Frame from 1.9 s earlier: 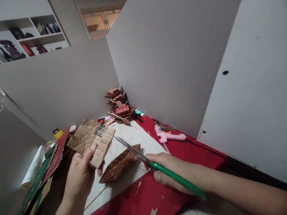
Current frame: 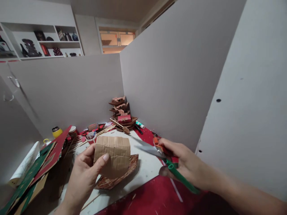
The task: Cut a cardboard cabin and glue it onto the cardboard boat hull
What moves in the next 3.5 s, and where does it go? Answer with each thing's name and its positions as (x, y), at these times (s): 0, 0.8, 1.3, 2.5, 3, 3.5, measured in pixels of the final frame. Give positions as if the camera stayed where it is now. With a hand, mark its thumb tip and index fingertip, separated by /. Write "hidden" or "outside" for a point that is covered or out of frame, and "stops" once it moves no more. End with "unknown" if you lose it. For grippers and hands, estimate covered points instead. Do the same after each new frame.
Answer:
scissors with green and orange handles: (162, 156) (150, 134) (148, 146) (181, 170) (180, 172) hidden
brown cardboard piece with printed patch: (113, 155) (127, 158) (129, 156) (132, 177) (141, 187) (141, 189)
left hand: (110, 153)/(109, 143) (119, 159)/(122, 153) (124, 157)/(126, 158) (134, 196)/(129, 190) (153, 214)/(139, 205) outside
right hand: (155, 168)/(160, 157) (144, 156)/(145, 153) (141, 158)/(144, 153) (159, 189)/(163, 176) (158, 194)/(162, 185) unknown

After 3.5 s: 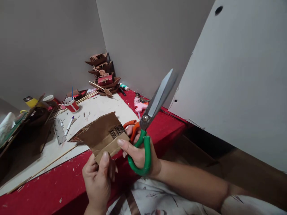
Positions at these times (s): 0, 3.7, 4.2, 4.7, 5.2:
scissors with green and orange handles: hidden hidden (137, 117) (128, 121) (123, 163)
brown cardboard piece with printed patch: (103, 136) (103, 151) (102, 142) (77, 143) (42, 145)
left hand: (107, 154)/(108, 167) (110, 169)/(114, 176) unknown

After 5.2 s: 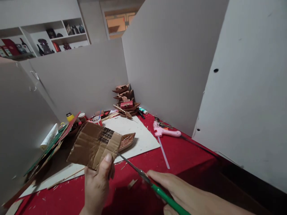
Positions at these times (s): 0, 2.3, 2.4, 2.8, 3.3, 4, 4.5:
scissors with green and orange handles: (147, 179) (140, 176) (139, 174) (137, 173) (135, 172) (137, 172) (144, 168)
brown cardboard piece with printed patch: (94, 146) hidden hidden (95, 151) (93, 151) (90, 148) (88, 145)
right hand: outside/(149, 188) (142, 203)/(150, 191) (142, 202)/(150, 189) (141, 202)/(149, 186) (139, 198)/(147, 183) (142, 193)/(152, 186) (146, 186)/(154, 181)

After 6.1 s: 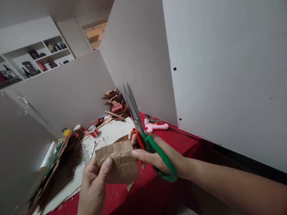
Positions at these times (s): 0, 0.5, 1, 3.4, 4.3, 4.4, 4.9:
scissors with green and orange handles: (139, 125) (138, 147) (137, 170) hidden (152, 180) (152, 179) (147, 176)
brown cardboard piece with printed patch: (118, 162) (104, 167) (104, 170) (118, 177) (119, 172) (119, 172) (114, 179)
left hand: (111, 157)/(112, 147) (102, 164)/(105, 158) (102, 172)/(105, 162) (110, 169)/(113, 171) (111, 172)/(113, 177) (113, 174)/(115, 174) (109, 172)/(109, 167)

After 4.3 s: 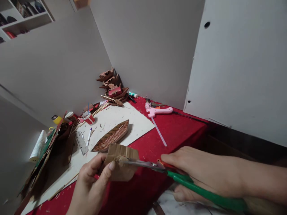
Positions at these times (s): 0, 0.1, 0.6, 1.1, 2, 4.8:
scissors with green and orange handles: (159, 168) (159, 166) (154, 163) (155, 168) (158, 182) (169, 192)
brown cardboard piece with printed patch: (122, 162) (122, 163) (117, 171) (118, 179) (123, 180) (117, 156)
left hand: (113, 164)/(115, 168) (115, 166)/(117, 164) (110, 164)/(110, 158) (110, 167)/(110, 161) (112, 169)/(116, 157) (118, 160)/(112, 169)
right hand: (174, 199)/(176, 179) (171, 195)/(174, 174) (163, 186)/(169, 167) unknown

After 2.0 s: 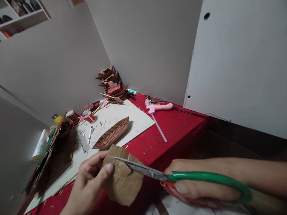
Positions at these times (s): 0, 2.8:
scissors with green and orange handles: (158, 175) (168, 185)
brown cardboard piece with printed patch: (123, 175) (117, 151)
left hand: (112, 165)/(116, 153) (118, 155)/(112, 164)
right hand: (174, 189)/(201, 200) (183, 200)/(207, 201)

